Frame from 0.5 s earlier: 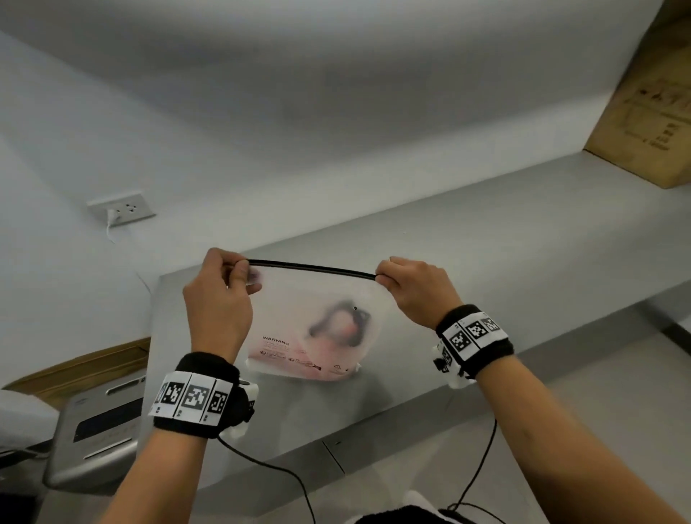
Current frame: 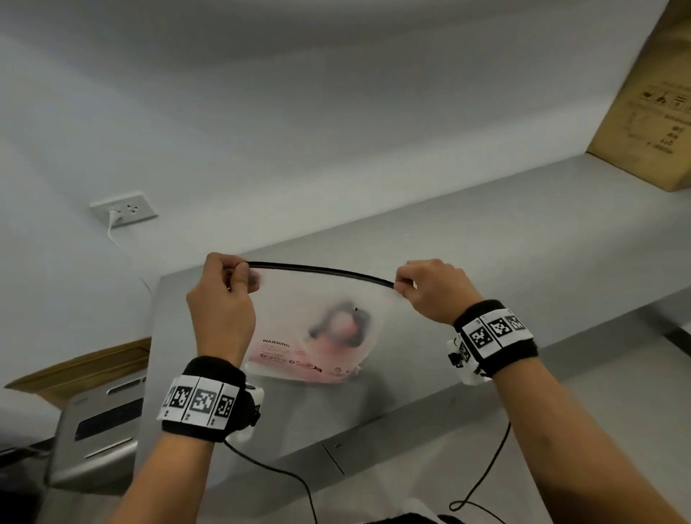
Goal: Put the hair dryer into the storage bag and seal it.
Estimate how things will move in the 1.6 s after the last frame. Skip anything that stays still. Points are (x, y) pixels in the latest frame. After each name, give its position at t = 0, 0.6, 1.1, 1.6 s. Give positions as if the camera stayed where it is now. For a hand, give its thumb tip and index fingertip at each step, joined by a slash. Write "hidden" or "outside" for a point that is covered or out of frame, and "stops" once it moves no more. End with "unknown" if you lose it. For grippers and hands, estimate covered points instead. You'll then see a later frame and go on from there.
frosted zip bag containing a pink hair dryer: (315, 322) (311, 324) (331, 350) (332, 348)
left hand: (239, 263)/(244, 266) (251, 275)/(247, 257) (288, 363)/(298, 355) (344, 408)/(339, 372)
right hand: (398, 283)/(403, 291) (352, 332)/(354, 335) (367, 350)/(364, 357) (433, 411)/(446, 429)

